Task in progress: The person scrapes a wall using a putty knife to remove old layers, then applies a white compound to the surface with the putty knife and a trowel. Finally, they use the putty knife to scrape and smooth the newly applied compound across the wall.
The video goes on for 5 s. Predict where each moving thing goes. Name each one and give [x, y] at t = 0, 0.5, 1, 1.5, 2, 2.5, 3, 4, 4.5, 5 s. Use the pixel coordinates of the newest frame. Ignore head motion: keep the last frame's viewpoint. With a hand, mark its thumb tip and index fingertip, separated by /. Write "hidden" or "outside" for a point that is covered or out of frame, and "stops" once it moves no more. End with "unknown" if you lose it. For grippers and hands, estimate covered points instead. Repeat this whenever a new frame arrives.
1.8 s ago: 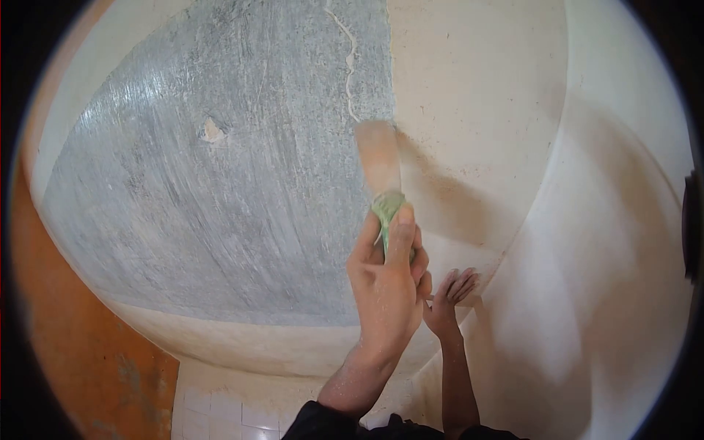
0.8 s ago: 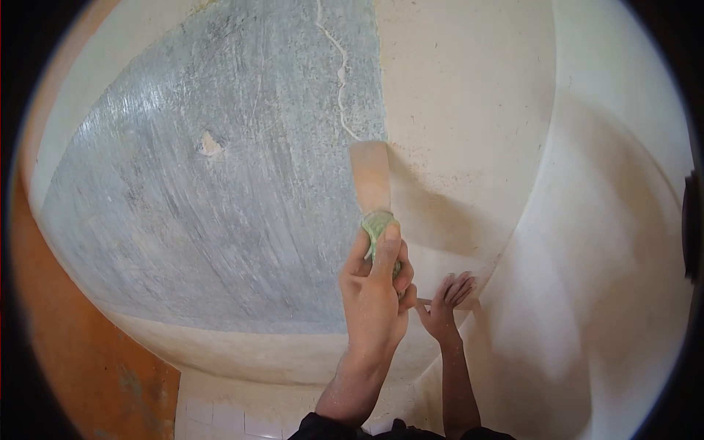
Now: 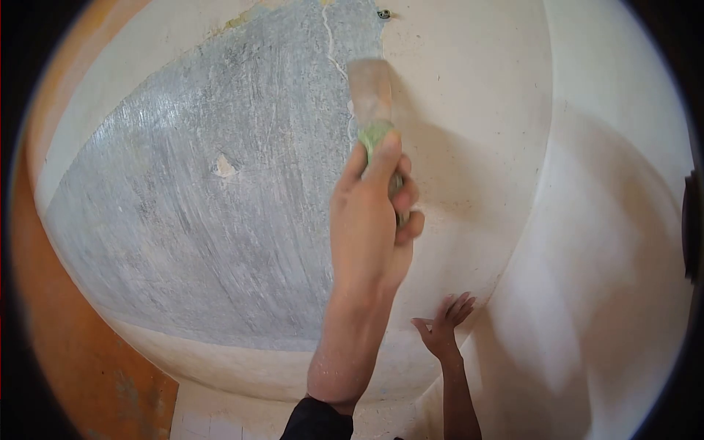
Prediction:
green-handled putty knife: [375, 126] [379, 277] [380, 273] [380, 260] [380, 254] [379, 256] [384, 257] [382, 250] [379, 231] [375, 267]
left hand: [392, 142]/[395, 145] [378, 287]/[394, 283] [363, 278]/[394, 296] [366, 270]/[398, 281] [364, 265]/[398, 276] [362, 266]/[395, 278] [366, 268]/[398, 279] [369, 257]/[401, 267] [362, 243]/[398, 254] [350, 270]/[387, 283]

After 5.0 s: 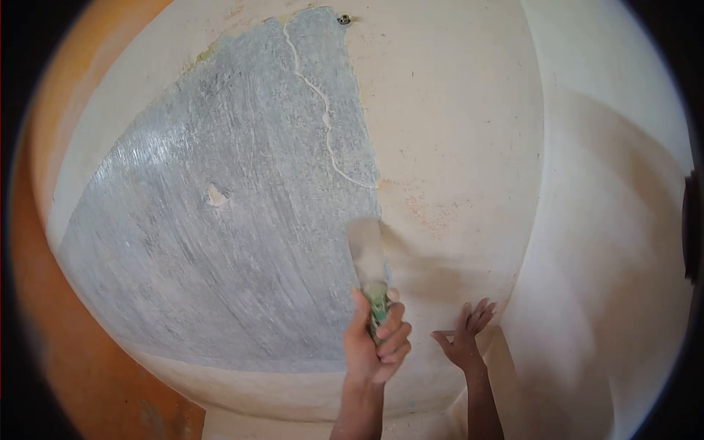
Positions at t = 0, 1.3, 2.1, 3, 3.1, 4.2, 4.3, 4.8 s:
green-handled putty knife: [374, 283] [382, 312] [385, 303] [389, 278] [391, 283] [387, 301] [388, 298] [390, 289]
left hand: [349, 288]/[388, 298] [360, 314]/[396, 327] [366, 308]/[404, 319] [371, 297]/[410, 306] [370, 296]/[411, 304] [366, 311]/[404, 319] [367, 310]/[405, 319] [369, 304]/[407, 311]
right hand: [433, 335]/[468, 304] [433, 344]/[464, 310] [423, 346]/[467, 313] stops

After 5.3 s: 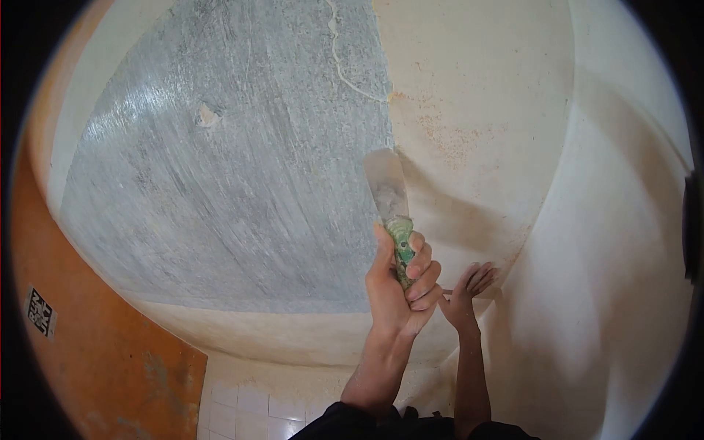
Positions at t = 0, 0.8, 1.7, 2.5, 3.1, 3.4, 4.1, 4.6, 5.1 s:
green-handled putty knife: [397, 219] [396, 210] [385, 177] [382, 203] [377, 176] [361, 101] [346, 167] [371, 282] [382, 270]
left hand: [373, 234]/[416, 247] [372, 224]/[415, 234] [359, 195]/[406, 204] [356, 205]/[398, 216] [349, 182]/[396, 190] [338, 126]/[387, 130] [324, 182]/[356, 195] [350, 288]/[386, 288] [363, 273]/[402, 275]

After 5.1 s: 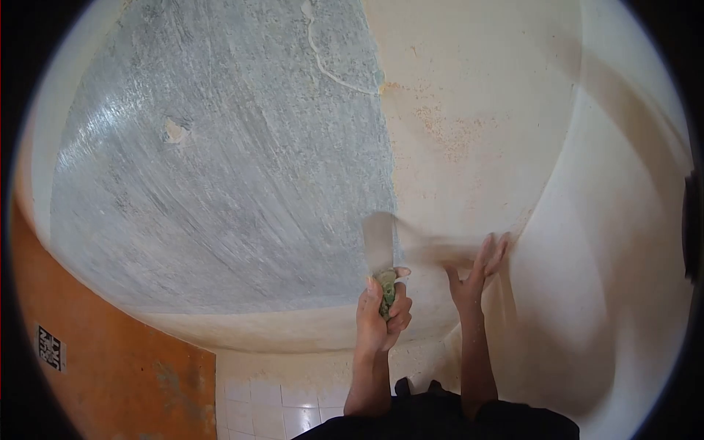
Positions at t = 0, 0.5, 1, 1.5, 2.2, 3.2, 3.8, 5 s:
green-handled putty knife: [384, 269] [394, 257] [396, 244] [391, 256] [399, 257] [405, 243] [401, 210] [401, 244]
left hand: [365, 276]/[404, 273] [373, 266]/[416, 262] [371, 253]/[418, 247] [366, 267]/[410, 255] [378, 270]/[421, 260] [382, 256]/[427, 246] [372, 225]/[425, 211] [376, 258]/[422, 249]

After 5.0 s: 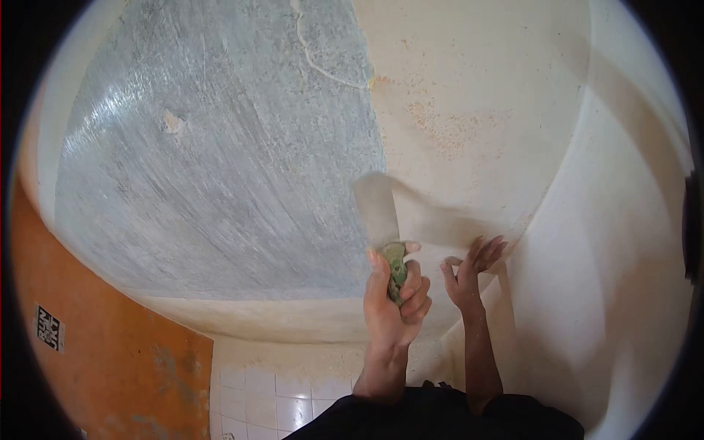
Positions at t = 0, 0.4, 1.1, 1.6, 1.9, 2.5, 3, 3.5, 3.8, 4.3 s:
left hand: [363, 254]/[411, 248] [363, 256]/[412, 248] [358, 248]/[410, 239] [356, 242]/[408, 232] [353, 252]/[404, 241] [356, 256]/[405, 246] [356, 254]/[405, 245] [357, 254]/[408, 245] [357, 250]/[409, 239] [353, 252]/[404, 242]

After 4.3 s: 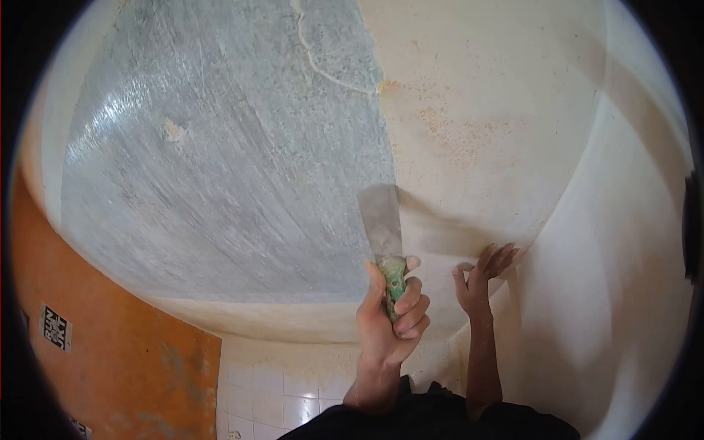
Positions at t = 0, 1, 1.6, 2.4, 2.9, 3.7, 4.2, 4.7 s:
green-handled putty knife: [389, 256] [377, 186] [373, 163] outside outside outside [342, 171] [279, 109]
left hand: [362, 262]/[414, 253] [339, 198]/[406, 183] [333, 176]/[405, 158] outside outside outside [304, 173]/[372, 155] [245, 119]/[316, 94]

